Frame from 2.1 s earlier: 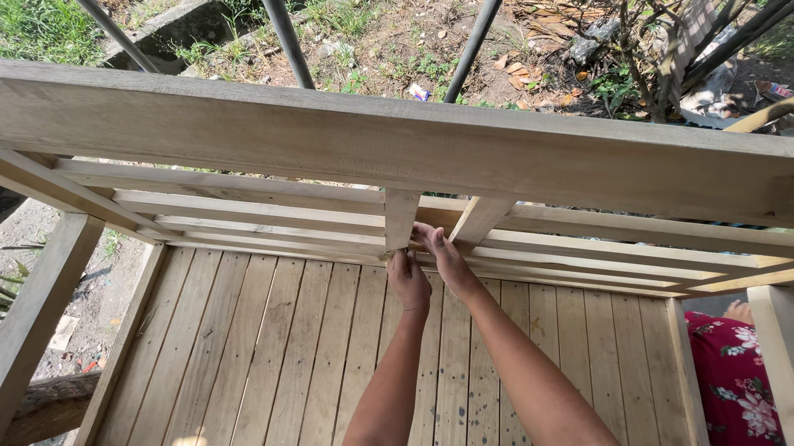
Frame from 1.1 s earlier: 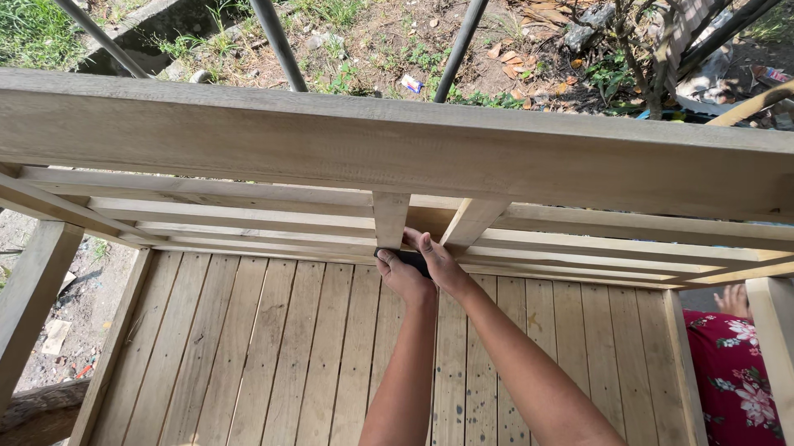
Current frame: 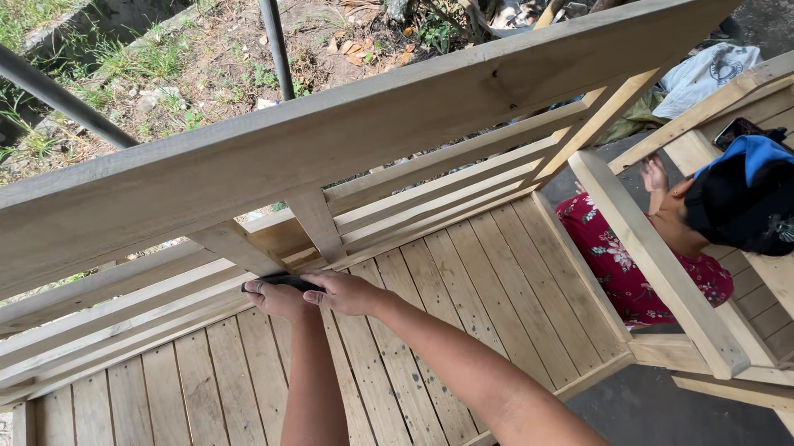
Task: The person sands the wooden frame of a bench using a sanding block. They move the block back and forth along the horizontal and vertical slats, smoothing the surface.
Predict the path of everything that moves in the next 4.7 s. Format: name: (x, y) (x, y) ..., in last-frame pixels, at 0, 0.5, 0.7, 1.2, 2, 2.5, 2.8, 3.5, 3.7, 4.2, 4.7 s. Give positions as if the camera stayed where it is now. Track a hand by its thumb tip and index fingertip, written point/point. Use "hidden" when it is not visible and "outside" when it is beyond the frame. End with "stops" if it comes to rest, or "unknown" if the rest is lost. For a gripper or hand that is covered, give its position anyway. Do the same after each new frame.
dark folded sandpaper: (282, 282) (273, 276) (269, 276) (267, 282) (311, 221) (369, 243) (301, 270) (269, 264) (309, 278) stops
left hand: (246, 284)/(255, 271) (231, 276)/(233, 267) (238, 280)/(238, 273) (231, 286)/(229, 281) (308, 214)/(310, 215) (352, 221)/(357, 206) (265, 261)/(271, 247) (275, 258)/(267, 253) (278, 275)/(273, 268) (283, 279)/(280, 269) (285, 281)/(282, 275)
right hand: (305, 298)/(303, 273) (298, 286)/(304, 253) (295, 283)/(302, 252) (306, 281)/(302, 254) (345, 205)/(334, 196) (375, 213)/(350, 190) (305, 237)/(304, 215) (285, 221)/(277, 214) (282, 232)/(277, 230) (285, 239)/(275, 236) (278, 244)/(270, 243)

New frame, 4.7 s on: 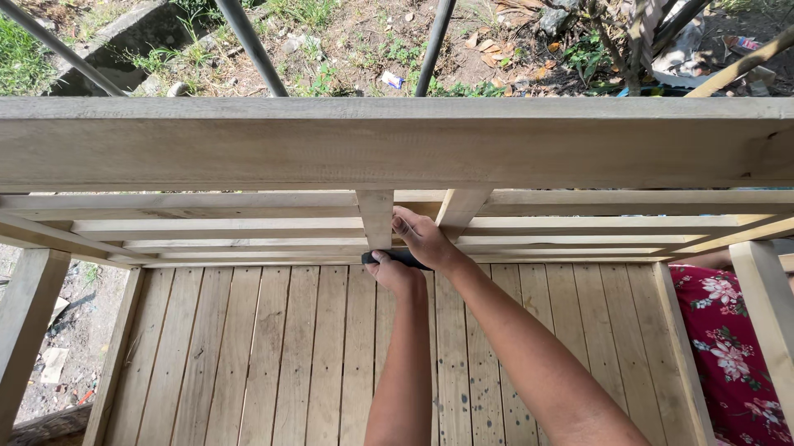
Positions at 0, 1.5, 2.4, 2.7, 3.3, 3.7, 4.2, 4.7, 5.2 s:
dark folded sandpaper: (397, 258) (399, 247) (387, 223) (337, 279) (346, 220) (186, 226) (150, 220) (167, 194) (191, 203)
left hand: (370, 253)/(368, 246) (363, 238)/(366, 227) (340, 217)/(347, 206) (306, 270)/(300, 270) (348, 213)/(347, 209) (165, 219)/(169, 209) (154, 206)/(152, 205) (207, 187)/(204, 185) (227, 193)/(234, 201)
right hand: (395, 222)/(379, 216) (436, 219)/(429, 224) (428, 224)/(426, 222) (421, 232)/(419, 222) (399, 190)/(401, 187) (419, 190)/(419, 188) (347, 223)/(342, 206) (330, 191)/(301, 164) (331, 193)/(303, 165)

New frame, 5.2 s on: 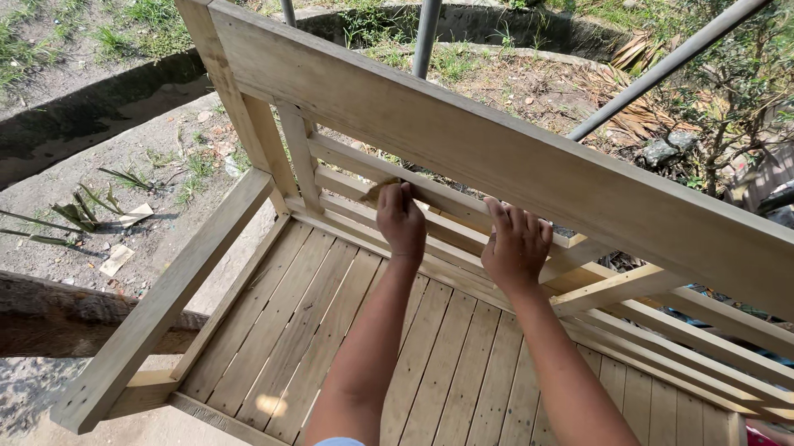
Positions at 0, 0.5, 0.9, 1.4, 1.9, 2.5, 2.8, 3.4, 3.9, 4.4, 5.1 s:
dark folded sandpaper: (386, 191) (433, 218) (418, 202) (461, 239) (392, 195) (356, 183) (390, 194) (395, 192) (415, 206) (400, 207) (415, 214)
left hand: (416, 195)/(418, 203) (390, 190)/(403, 198) (376, 175)/(391, 184) (420, 181)/(429, 195) (349, 167)/(367, 172) (322, 169)/(330, 157) (345, 160)/(360, 171) (352, 150)/(361, 166) (359, 153)/(367, 166) (362, 153)/(367, 164) (368, 164)/(375, 170)
right hand: (498, 229)/(491, 199) (459, 210)/(463, 192) (449, 197)/(441, 181) (447, 198)/(440, 182) (444, 197)/(437, 182) (434, 196)/(428, 186) (444, 195)/(434, 182) (448, 195)/(442, 183) (448, 198)/(443, 181) (442, 201)/(440, 183) (435, 218)/(443, 182)

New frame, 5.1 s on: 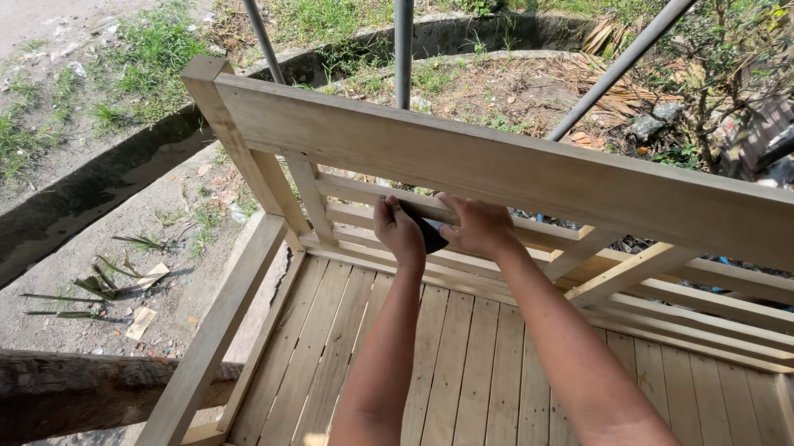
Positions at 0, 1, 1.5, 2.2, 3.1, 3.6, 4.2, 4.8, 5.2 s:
dark folded sandpaper: (423, 230) (381, 210) (372, 211) (376, 216) (368, 215) (368, 226) (369, 210) (393, 209) (385, 206)
left hand: (370, 191)/(377, 195) (354, 178)/(365, 192) (344, 196)/(356, 192) (341, 192)/(352, 193) (338, 194)/(351, 197) (327, 209)/(324, 213) (345, 197)/(322, 194) (380, 203)/(353, 193) (372, 196)/(346, 187)
right hand: (443, 231)/(444, 196) (452, 231)/(447, 192) (452, 231)/(448, 193) (452, 233)/(444, 194) (458, 235)/(443, 194) (454, 237)/(441, 196) (452, 238)/(439, 194) (456, 237)/(444, 192) (453, 231)/(443, 189)

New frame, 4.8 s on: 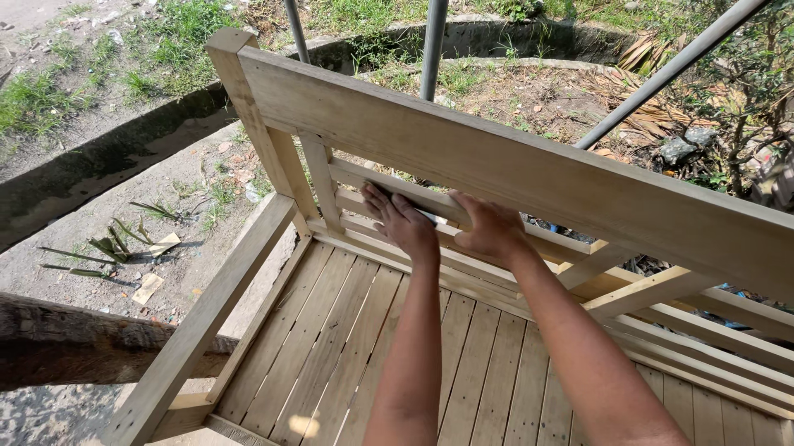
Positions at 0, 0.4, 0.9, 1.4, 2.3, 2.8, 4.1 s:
dark folded sandpaper: (403, 203) (396, 200) (429, 216) (414, 207) (367, 182) (427, 209) (441, 210)
left hand: (391, 196)/(365, 184) (384, 189)/(359, 176) (395, 194)/(373, 177) (398, 195)/(374, 180) (365, 185)/(348, 180) (420, 202)/(395, 184) (448, 208)/(424, 194)
right hand: (464, 238)/(456, 193) (462, 233)/(456, 189) (456, 227)/(450, 187) (458, 229)/(450, 187) (462, 235)/(452, 190) (460, 231)/(453, 189) (509, 245)/(508, 206)

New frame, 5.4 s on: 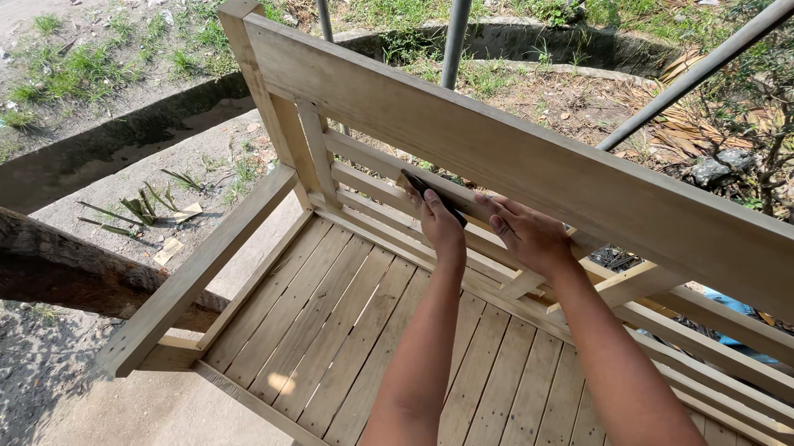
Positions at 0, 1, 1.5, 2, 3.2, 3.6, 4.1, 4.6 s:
dark folded sandpaper: (433, 198) (458, 210) (413, 192) (419, 191) (452, 211) (439, 202) (403, 187) (418, 188)
left hand: (437, 197)/(427, 185) (434, 192)/(436, 182) (414, 193)/(427, 186) (419, 187)/(414, 180) (433, 196)/(423, 188) (428, 191)/(412, 180) (411, 189)/(427, 186) (426, 189)/(410, 176)

